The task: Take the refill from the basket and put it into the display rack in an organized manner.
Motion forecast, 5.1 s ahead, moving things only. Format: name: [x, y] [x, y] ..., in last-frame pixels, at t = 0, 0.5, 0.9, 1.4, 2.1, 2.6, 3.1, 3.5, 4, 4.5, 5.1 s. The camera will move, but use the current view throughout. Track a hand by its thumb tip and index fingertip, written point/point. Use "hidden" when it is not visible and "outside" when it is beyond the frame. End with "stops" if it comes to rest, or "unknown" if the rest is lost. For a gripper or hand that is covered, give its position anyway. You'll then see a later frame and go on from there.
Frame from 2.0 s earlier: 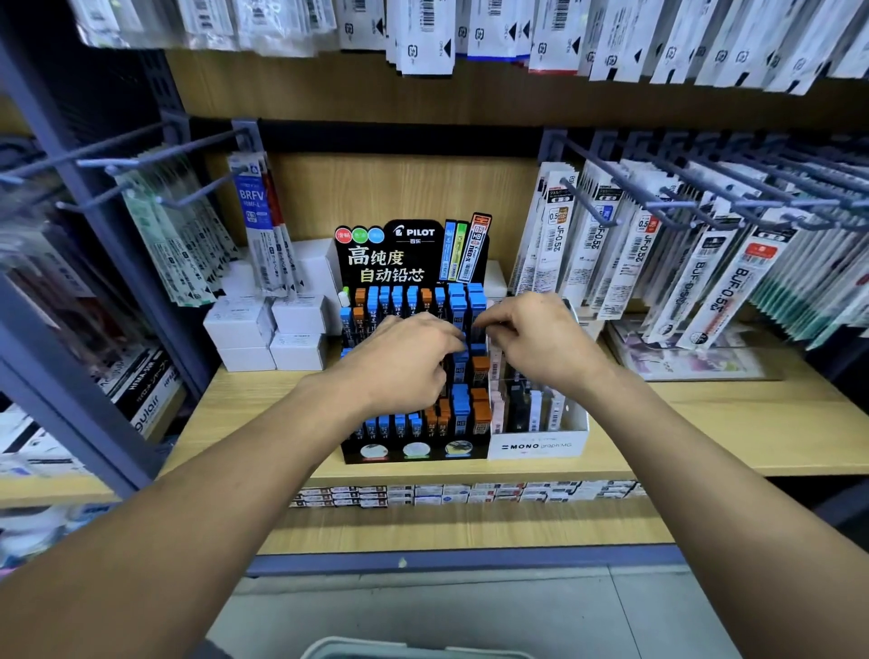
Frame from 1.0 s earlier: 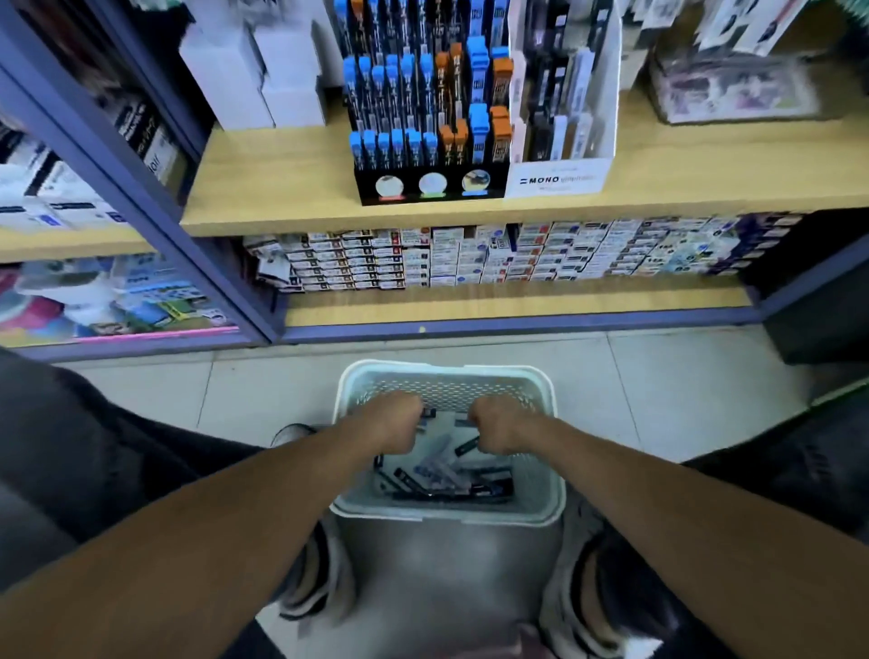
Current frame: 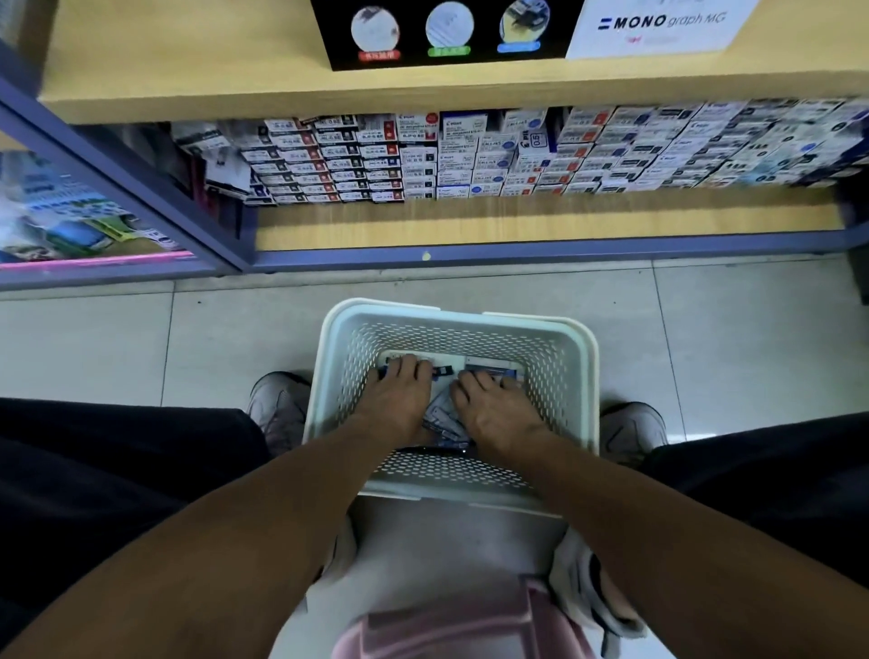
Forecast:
bunch of lead refill cases: [443, 412] [453, 391] [453, 393] [459, 393] [464, 392] [462, 391] [457, 384] [452, 385] [456, 386] [452, 386] [463, 352]
left hand: [435, 442]/[425, 364] [434, 427]/[425, 355] [416, 428]/[428, 353] [444, 430]/[422, 358] [443, 437]/[436, 374] [447, 410]/[430, 382] [445, 381]/[436, 384] [441, 389]/[440, 390] [450, 364]/[445, 386] [457, 364]/[467, 384] [488, 332]/[491, 341]
right hand: [471, 441]/[459, 380] [487, 426]/[478, 372] [496, 408]/[486, 379] [483, 413]/[496, 356] [489, 410]/[494, 364] [475, 405]/[488, 375] [473, 397]/[494, 370] [465, 386]/[468, 387] [454, 408]/[447, 394] [464, 387]/[464, 375] [488, 360]/[497, 364]

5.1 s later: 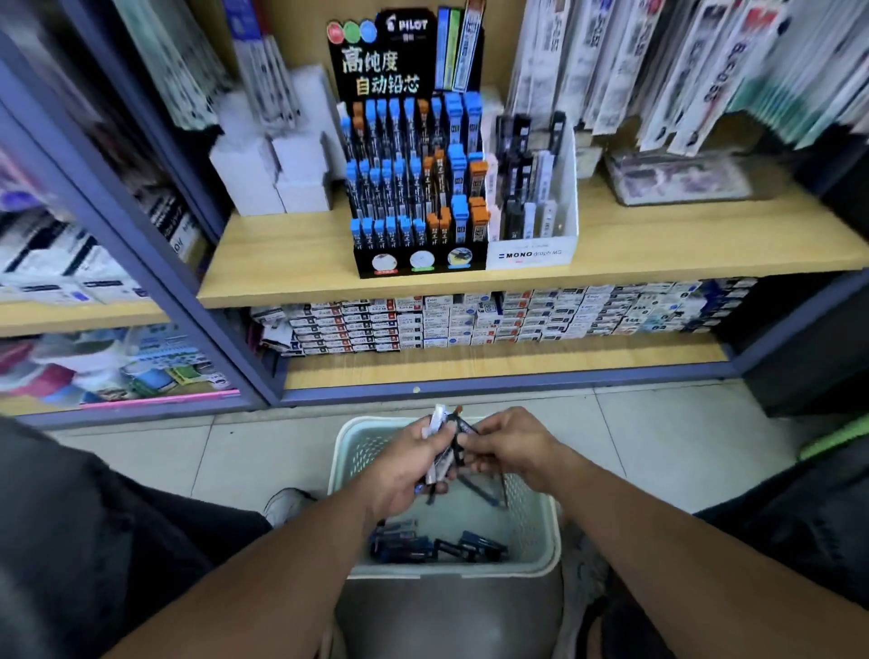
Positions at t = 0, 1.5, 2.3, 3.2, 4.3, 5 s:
bunch of lead refill cases: [443, 447] [515, 101] [509, 108] [510, 109] [511, 112] [517, 132]
black lead refill case: [467, 428] [573, 101] [566, 115] [566, 115] [566, 115] hidden
black lead refill case: hidden hidden hidden [571, 98] [565, 121] hidden
left hand: [457, 425]/[461, 434] [535, 73]/[527, 86] [537, 80]/[530, 92] [528, 77]/[524, 94] [534, 80]/[529, 97] [553, 97]/[557, 120]
right hand: [459, 447]/[467, 452] [589, 76]/[583, 62] [555, 80]/[552, 73] [597, 87]/[588, 77] [581, 108]/[566, 107] [587, 73]/[587, 66]

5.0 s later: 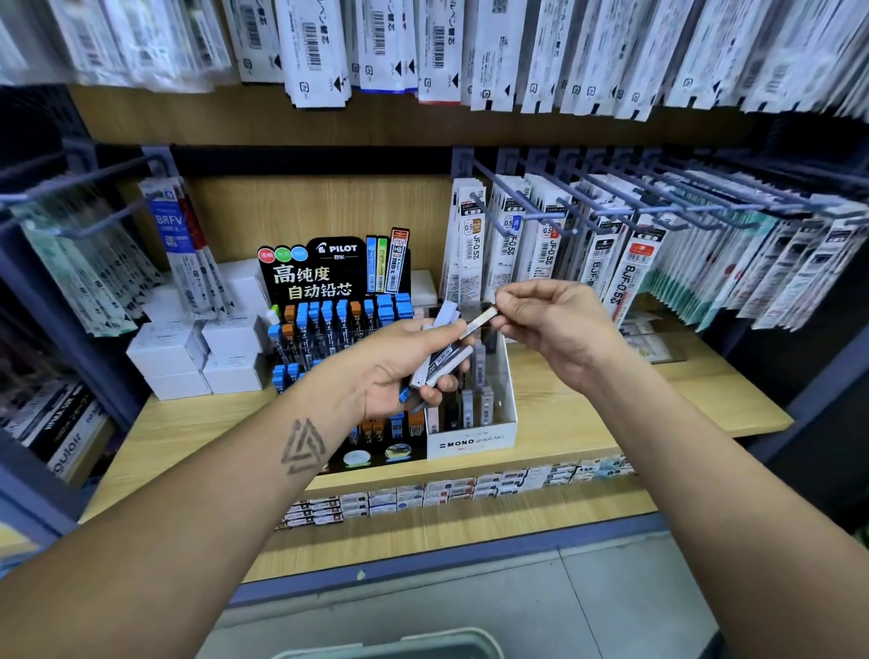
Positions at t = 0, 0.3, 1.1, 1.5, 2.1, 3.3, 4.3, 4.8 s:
bunch of lead refill cases: [439, 357] [370, 332] [276, 328] [280, 329] [310, 341] [432, 345] [413, 324] [412, 321]
orange-capped lead refill case: [478, 322] [435, 304] [358, 357] [359, 375] hidden hidden hidden hidden
pale blue lead refill case: hidden hidden hidden hidden hidden [476, 311] [502, 330] [480, 304]
left hand: [469, 328]/[475, 347] [391, 307]/[396, 324] [302, 304]/[305, 315] [306, 304]/[310, 318] [341, 317]/[347, 332] [453, 316]/[463, 332] [430, 303]/[438, 312] [428, 297]/[438, 309]
right hand: [498, 305]/[498, 297] [459, 298]/[458, 288] [363, 329]/[358, 322] [356, 350]/[353, 345] [385, 327]/[363, 319] [491, 319]/[488, 303] [515, 315]/[512, 304] [488, 287]/[485, 278]

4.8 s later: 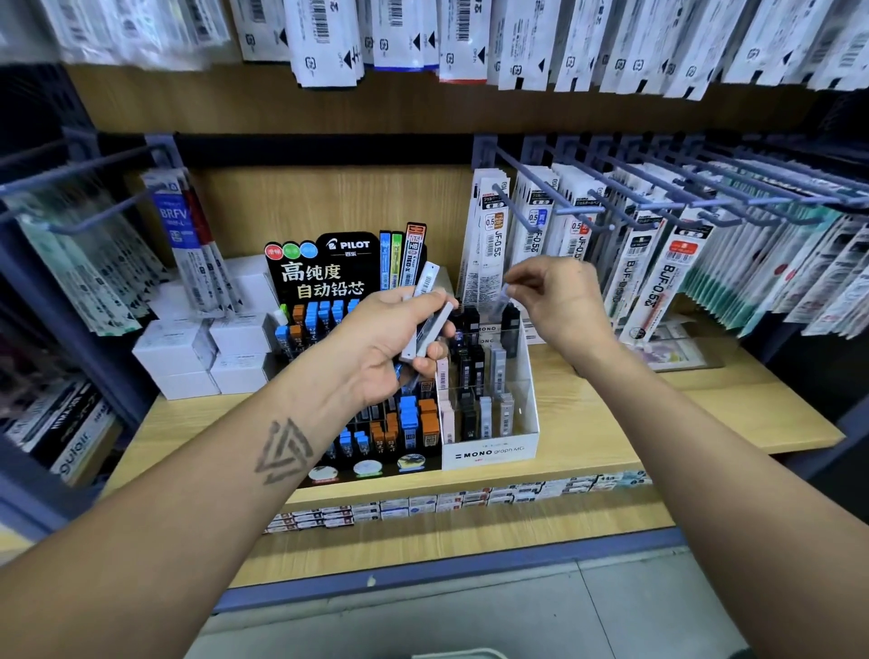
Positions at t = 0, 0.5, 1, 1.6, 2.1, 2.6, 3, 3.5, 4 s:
bunch of lead refill cases: [426, 323] [417, 322] [419, 323] [441, 367] [433, 363] [424, 341] [425, 334] stops
pale blue lead refill case: [500, 304] [485, 318] [486, 328] hidden hidden hidden [490, 326] stops
pale blue lead refill case: hidden hidden hidden [453, 322] [474, 311] [447, 306] [507, 294] [492, 316] [486, 325]
left hand: [445, 298]/[455, 311] [437, 297]/[447, 308] [439, 297]/[449, 309] [472, 336]/[476, 347] [460, 327]/[467, 339] [444, 300]/[443, 307] [440, 306]/[443, 315] stops
right hand: [509, 287]/[506, 276] [497, 294]/[483, 290] [496, 299]/[482, 300] [465, 307]/[455, 302] [480, 298]/[475, 278] [467, 317]/[462, 313] [516, 280]/[515, 267] [495, 297]/[489, 289] [494, 307]/[482, 305]

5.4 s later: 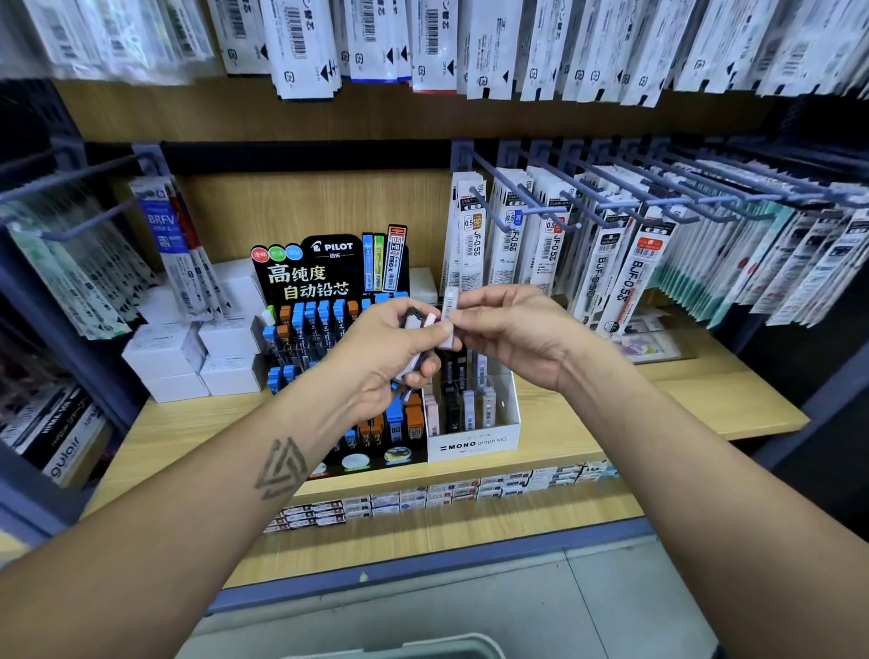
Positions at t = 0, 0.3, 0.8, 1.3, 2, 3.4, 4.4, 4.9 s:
bunch of lead refill cases: [411, 353] [413, 344] [423, 346] [421, 355] [425, 356] [420, 352] [428, 359] [432, 375]
clear gray lead refill case: [448, 314] [450, 313] [514, 328] [496, 353] [494, 357] [494, 357] hidden hidden
clear gray lead refill case: hidden hidden hidden hidden hidden [497, 320] [499, 358] hidden
left hand: [447, 334]/[439, 323] [448, 324]/[445, 319] [452, 319]/[444, 320] [452, 317]/[445, 320] [440, 311]/[452, 339] [449, 336]/[447, 334] [458, 340]/[453, 340] [439, 315]/[451, 343]
right hand: [454, 324]/[454, 303] [462, 327]/[454, 315] [518, 313]/[519, 300] [494, 339]/[487, 330] [475, 319]/[472, 316] [510, 303]/[513, 290] [501, 340]/[500, 339] [442, 343]/[437, 334]

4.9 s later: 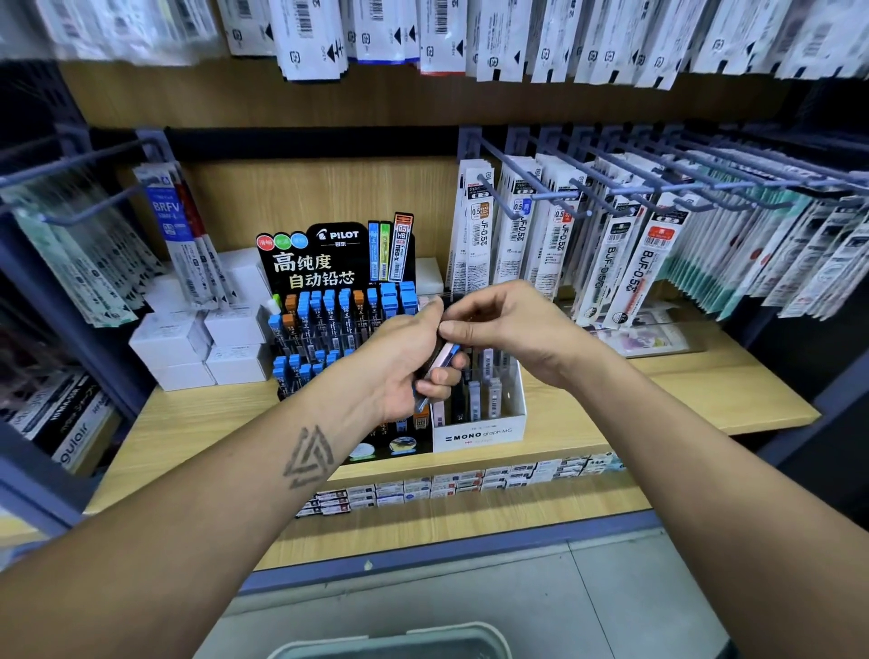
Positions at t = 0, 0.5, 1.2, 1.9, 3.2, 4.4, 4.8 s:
bunch of lead refill cases: [437, 364] [410, 353] [375, 304] [383, 296] [371, 323] [418, 338] [407, 334]
pale pink lead refill case: [443, 356] [448, 304] [441, 291] [427, 287] [422, 310] hidden hidden
black lead refill case: hidden hidden hidden hidden hidden [462, 308] [480, 315]
left hand: [445, 304]/[457, 333] [447, 302]/[447, 328] [423, 297]/[416, 300] [425, 288]/[416, 291] [385, 275]/[404, 310] [447, 304]/[452, 310] [416, 328]/[432, 308]
right hand: [448, 332]/[443, 323] [463, 299]/[457, 285] [440, 299]/[437, 283] [430, 312]/[427, 290] [426, 284]/[417, 281] [485, 312]/[479, 279] [492, 309]/[494, 298]

